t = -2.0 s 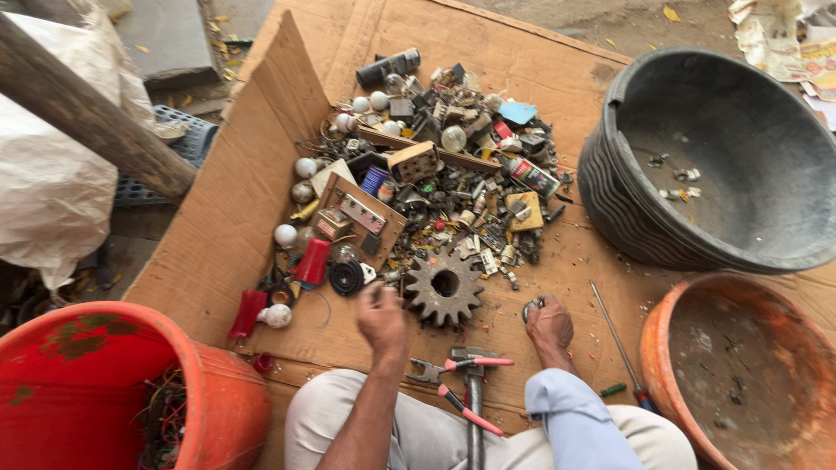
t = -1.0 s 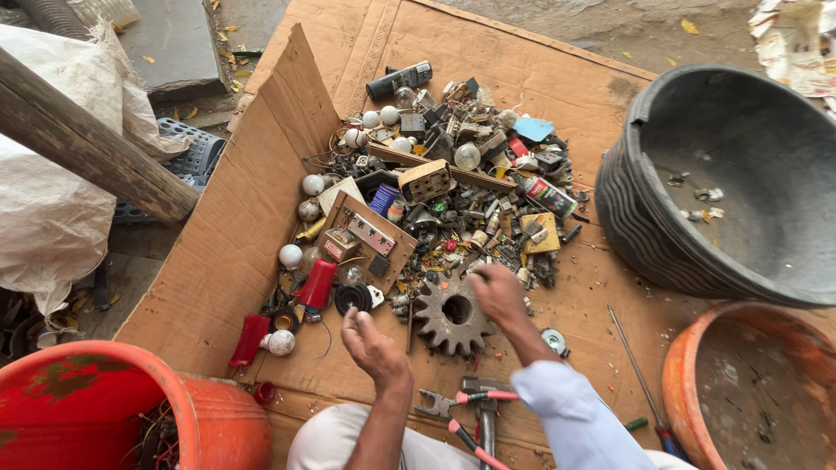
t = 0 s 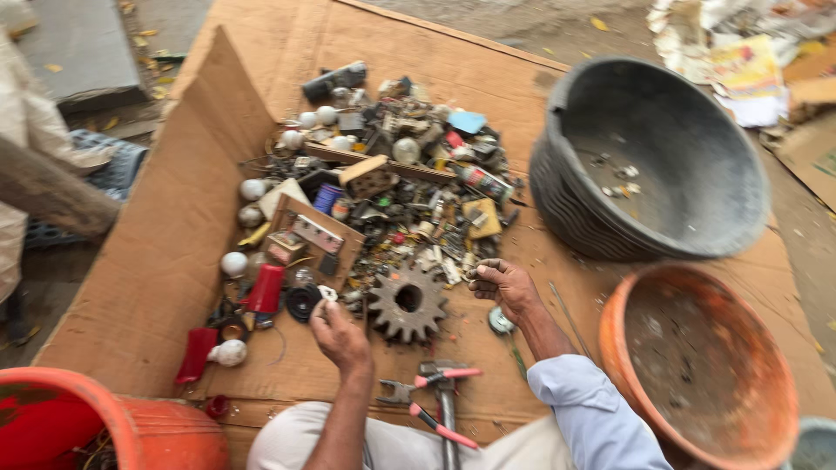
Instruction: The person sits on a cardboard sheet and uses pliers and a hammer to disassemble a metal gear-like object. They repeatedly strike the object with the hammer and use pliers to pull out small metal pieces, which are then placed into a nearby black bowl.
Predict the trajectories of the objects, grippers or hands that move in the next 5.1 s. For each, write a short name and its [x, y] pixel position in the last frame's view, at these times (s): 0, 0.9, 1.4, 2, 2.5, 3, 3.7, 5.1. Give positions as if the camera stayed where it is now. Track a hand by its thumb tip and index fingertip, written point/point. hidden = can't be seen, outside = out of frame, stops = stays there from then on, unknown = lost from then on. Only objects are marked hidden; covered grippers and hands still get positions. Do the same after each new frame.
left hand: [328, 304]/[328, 299] [336, 302]/[342, 301] [338, 302]/[344, 303] [341, 301]/[348, 300] [358, 302]/[370, 308] [406, 329]/[396, 330] [409, 317]/[400, 325] [295, 306]/[284, 301]
right hand: [484, 269]/[480, 266] [501, 300]/[503, 294] [507, 295]/[505, 297] [504, 296]/[509, 300] [514, 276]/[499, 273] [417, 309]/[415, 286] [388, 253]/[390, 250] [299, 350]/[298, 336]

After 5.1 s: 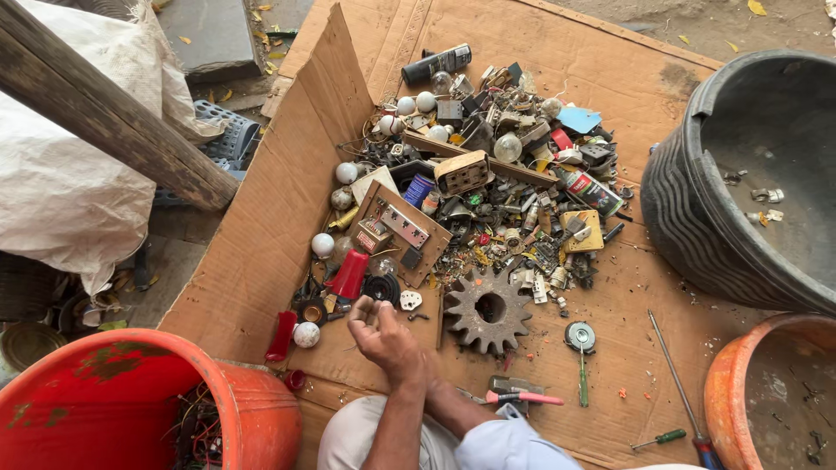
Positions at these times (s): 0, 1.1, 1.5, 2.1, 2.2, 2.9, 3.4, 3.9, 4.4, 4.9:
round silver metal disc: [580, 336] [580, 336] [580, 336] [580, 336] [580, 336] [580, 336] [580, 336] [580, 336] [580, 336] [574, 365]
small metal and ceramic electrical part: hidden hidden hidden hidden hidden [506, 339] [516, 359] [513, 351] [479, 337] [468, 351]
flat rusty metal file: [440, 320] [440, 320] [405, 329] [531, 369] stops
left hand: [379, 303]/[368, 296] [374, 299]/[363, 292] [374, 297]/[364, 290] [395, 294]/[383, 286] [402, 293]/[393, 286] [497, 334]/[502, 326] [507, 354]/[514, 345] [475, 324]/[478, 323] [479, 326]/[481, 324] [462, 334]/[469, 338]
right hand: [373, 343]/[373, 328] [404, 357]/[414, 336] [408, 355]/[408, 333] [559, 372]/[555, 365] [550, 336]/[552, 335] [506, 347]/[512, 334] [525, 376]/[526, 354] [525, 362]/[527, 345] [559, 348]/[574, 338] [583, 379]/[585, 379]

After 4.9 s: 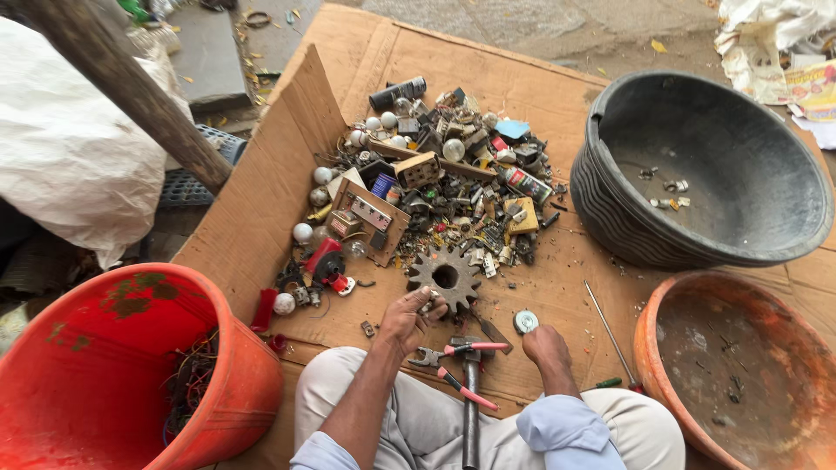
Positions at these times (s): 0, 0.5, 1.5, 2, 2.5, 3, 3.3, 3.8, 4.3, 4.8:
thin light-green screwdriver: hidden hidden [701, 326] hidden hidden hidden hidden [476, 326] [465, 318] [472, 310]
round silver metal disc: [525, 321] [523, 339] stops
small metal and ceramic electrical part: [430, 302] [431, 302] [338, 292] hidden hidden hidden hidden [455, 302] [449, 307] [449, 295]
left hand: [424, 288]/[431, 291] [425, 286]/[431, 292] [309, 265]/[326, 278] [222, 179]/[238, 180] [380, 281]/[384, 279] [388, 289]/[387, 280] [323, 243]/[309, 217] [444, 291]/[449, 286] [443, 295]/[449, 287] [440, 279]/[454, 282]
right hand: [535, 335]/[538, 337] [522, 334]/[523, 337] [579, 325]/[580, 320] [488, 347]/[487, 337] [493, 350]/[492, 333] [499, 353]/[498, 330] [501, 354]/[502, 328] [470, 336]/[467, 308] [465, 325]/[457, 309] [474, 319]/[466, 304]

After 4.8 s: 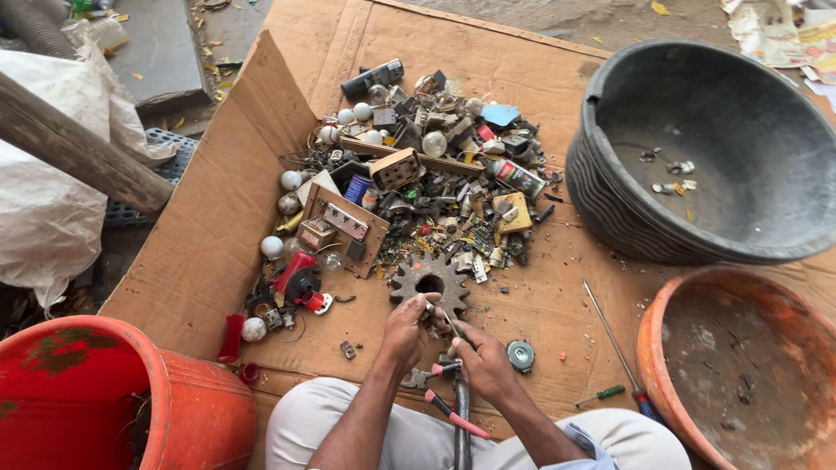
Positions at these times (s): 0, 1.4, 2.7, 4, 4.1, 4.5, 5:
thin light-green screwdriver: [455, 332] [448, 334] [440, 328] [474, 319] [494, 315] [495, 327] [496, 346]
right hand: [457, 344]/[448, 325] [447, 344]/[443, 325] [449, 345]/[449, 329] [464, 323]/[463, 315] [492, 323]/[492, 313] [499, 331]/[503, 317] [454, 391]/[459, 379]

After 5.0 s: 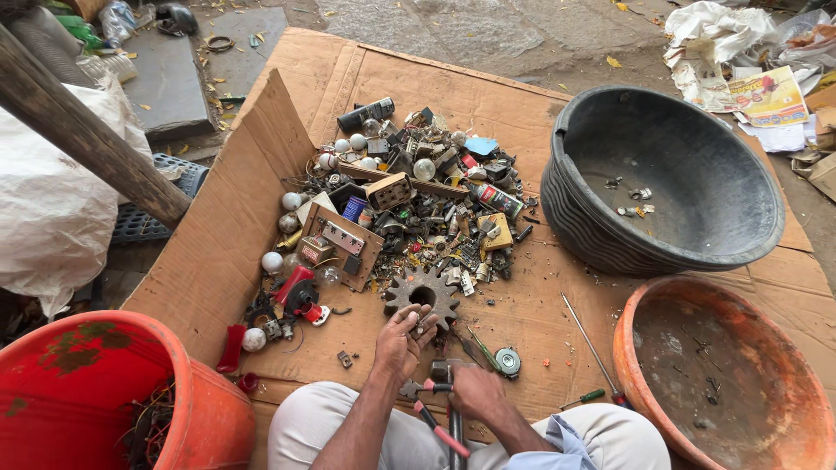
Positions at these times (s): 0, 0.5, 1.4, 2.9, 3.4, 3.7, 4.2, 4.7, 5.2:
pink-handled pliers: [426, 394] [502, 358] [450, 372] [452, 377] [451, 374] [451, 376] [452, 375] [460, 375] [463, 376]
small metal and ceramic electrical part: [421, 325] [406, 313] [418, 320] [428, 326] [424, 326] [424, 328] [425, 329] [433, 329] [435, 332]
left hand: [410, 313]/[418, 306] [396, 299]/[407, 294] [416, 304]/[427, 305] [433, 316]/[435, 319] [427, 314]/[430, 323] [429, 318]/[430, 324] [428, 315]/[419, 338] [433, 314]/[427, 334] [437, 319]/[431, 333]
right hand: [450, 398]/[455, 387] [507, 403]/[508, 403] [473, 429]/[441, 385] [467, 426]/[463, 416] [469, 422]/[444, 387] [467, 423]/[451, 404] [466, 419]/[466, 410] [487, 427]/[481, 415] [489, 411]/[464, 380]

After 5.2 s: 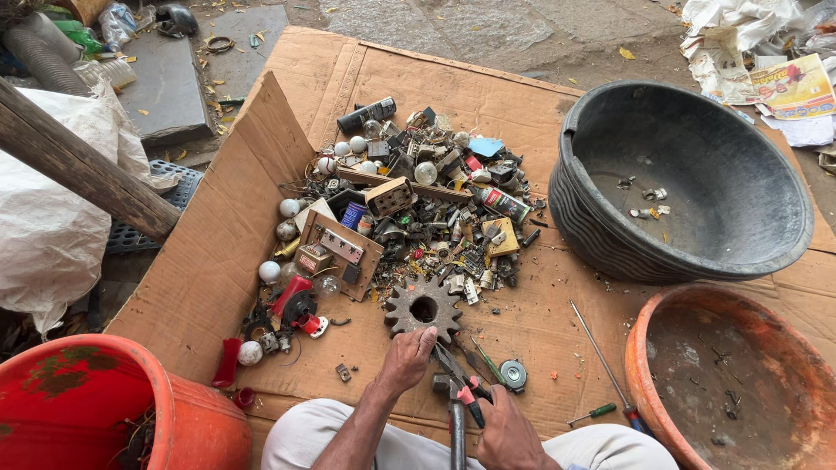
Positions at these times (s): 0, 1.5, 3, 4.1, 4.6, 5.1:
pink-handled pliers: [462, 386] [462, 377] [454, 378] [459, 379] [462, 377] [484, 359]
small metal and ceramic electrical part: [432, 342] [422, 348] [418, 346] [424, 338] [425, 334] [410, 330]
left hand: [434, 329]/[429, 342] [417, 337]/[414, 348] [411, 332]/[409, 355] [420, 334]/[430, 327] [423, 332]/[432, 330] [411, 330]/[410, 323]
right hand: [488, 424]/[463, 391] [490, 402]/[490, 394] [474, 406]/[482, 400] [487, 431]/[463, 404] [488, 429]/[472, 412] [490, 391]/[491, 391]

